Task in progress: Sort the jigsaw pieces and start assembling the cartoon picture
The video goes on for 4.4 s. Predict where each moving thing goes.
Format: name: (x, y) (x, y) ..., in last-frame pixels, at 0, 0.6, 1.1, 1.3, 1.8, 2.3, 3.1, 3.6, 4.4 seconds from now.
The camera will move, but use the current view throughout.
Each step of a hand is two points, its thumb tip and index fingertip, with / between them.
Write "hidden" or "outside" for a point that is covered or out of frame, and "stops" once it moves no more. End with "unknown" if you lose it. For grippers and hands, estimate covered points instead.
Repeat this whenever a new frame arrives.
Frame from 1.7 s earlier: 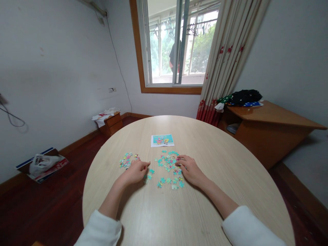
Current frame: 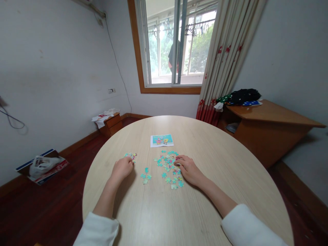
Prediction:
right hand: (181, 164)/(173, 166) (182, 163)/(175, 162) (175, 170)/(169, 168) (177, 167)/(170, 166) (179, 166)/(173, 166) (180, 165)/(174, 166) (176, 164)/(168, 159) (182, 161)/(177, 161) (181, 167)/(172, 165)

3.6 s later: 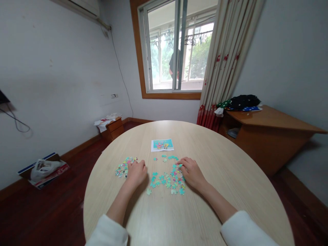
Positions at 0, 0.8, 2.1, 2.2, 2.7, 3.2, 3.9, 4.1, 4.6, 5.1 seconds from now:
left hand: (144, 166)/(145, 169) (163, 179)/(166, 182) (131, 165)/(131, 167) (130, 165)/(131, 167) (147, 169)/(151, 170) (160, 178)/(170, 170) (133, 165)/(132, 168) (133, 165)/(134, 167) (153, 171)/(158, 173) (164, 187)/(174, 187)
right hand: (182, 166)/(177, 166) (181, 172)/(172, 169) (187, 167)/(183, 172) (186, 169)/(181, 174) (186, 168)/(182, 173) (181, 170)/(172, 163) (186, 166)/(181, 169) (186, 167)/(180, 168) (182, 174)/(175, 176) (181, 174)/(175, 177)

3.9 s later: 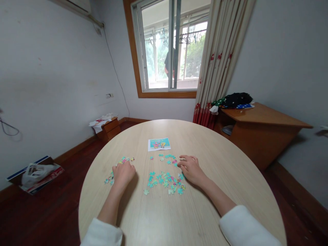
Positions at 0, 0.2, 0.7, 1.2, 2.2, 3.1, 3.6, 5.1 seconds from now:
left hand: (129, 166)/(129, 169) (130, 165)/(130, 168) (150, 170)/(155, 173) (162, 186)/(171, 186) (146, 172)/(149, 177) (155, 177)/(161, 174) (166, 190)/(173, 191) (151, 169)/(154, 170)
right hand: (183, 164)/(178, 168) (183, 165)/(177, 167) (179, 173)/(172, 175) (178, 172)/(172, 175) (179, 176)/(170, 177) (179, 172)/(170, 171) (179, 170)/(173, 172) (179, 169)/(173, 170)

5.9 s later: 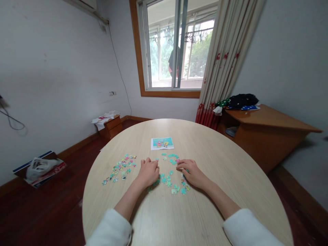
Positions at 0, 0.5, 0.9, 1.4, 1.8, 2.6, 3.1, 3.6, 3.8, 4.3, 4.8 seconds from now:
left hand: (156, 168)/(158, 169) (139, 165)/(137, 167) (143, 164)/(144, 164) (172, 190)/(177, 191) (171, 181)/(177, 181) (154, 173)/(153, 172) (143, 169)/(141, 167) (151, 168)/(153, 168) (169, 181)/(174, 180) (172, 180)/(176, 174) (143, 166)/(143, 167)
right hand: (182, 169)/(176, 171) (185, 170)/(177, 169) (183, 177)/(176, 163) (180, 167)/(176, 161) (181, 166)/(176, 161) (182, 166)/(177, 162) (184, 165)/(177, 161) (184, 168)/(179, 160) (186, 165)/(180, 160) stops

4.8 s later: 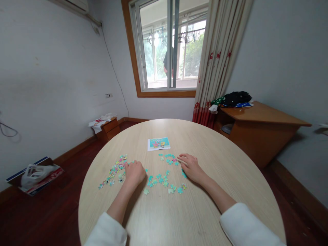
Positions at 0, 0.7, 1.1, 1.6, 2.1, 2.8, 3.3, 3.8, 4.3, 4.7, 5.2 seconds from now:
yellow patterned jigsaw piece: (183, 187) (183, 187) (183, 187) (183, 187) (183, 187) (183, 187) (183, 187) (183, 187) (184, 186) (182, 206) (110, 203)
pink jigsaw piece: (174, 161) (174, 161) (169, 160) (169, 159) (166, 162) hidden hidden hidden hidden hidden hidden
left hand: (140, 167)/(140, 169) (145, 166)/(146, 166) (162, 171)/(166, 172) (160, 170)/(163, 171) (164, 172)/(168, 171) (153, 166)/(154, 167) (143, 166)/(139, 164) (149, 168)/(152, 169) (176, 202)/(186, 196) (192, 239)/(191, 224) (113, 214)/(116, 204)
right hand: (183, 163)/(176, 160) (179, 165)/(175, 160) (174, 165)/(171, 159) (174, 166)/(171, 160) (172, 167)/(168, 161) (176, 165)/(172, 159) (176, 165)/(172, 159) (180, 169)/(177, 156) (182, 165)/(178, 155) (182, 164)/(179, 156) (175, 172)/(170, 165)

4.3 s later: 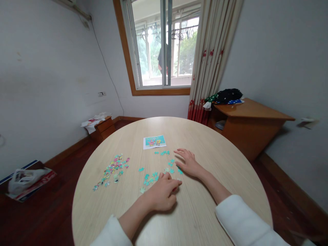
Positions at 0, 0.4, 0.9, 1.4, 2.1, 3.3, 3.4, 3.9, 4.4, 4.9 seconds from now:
bunch of turquoise jigsaw pieces: (156, 176) (156, 176) (156, 176) (156, 176) (156, 176) (162, 183) (163, 181) (173, 171) (172, 159) (178, 157)
yellow patterned jigsaw piece: (180, 182) (179, 202) (106, 204) hidden hidden hidden hidden hidden hidden hidden
light green jigsaw piece: hidden hidden (167, 188) (167, 188) (155, 192) (123, 186) stops
left hand: (172, 199)/(182, 192) (189, 233)/(187, 218) (109, 215)/(112, 205) (110, 197)/(115, 197) (155, 229)/(162, 219) (119, 208)/(124, 191) (119, 208)/(123, 190) (118, 208)/(124, 191) (118, 207)/(123, 190) (116, 207)/(122, 191)
right hand: (177, 162)/(174, 152) (178, 161)/(175, 153) (171, 169)/(166, 163) (170, 181)/(163, 187) (165, 181)/(157, 180) (133, 192)/(134, 173) (132, 186)/(133, 171) (159, 189)/(158, 172) (163, 167)/(164, 154) (162, 157)/(164, 148)

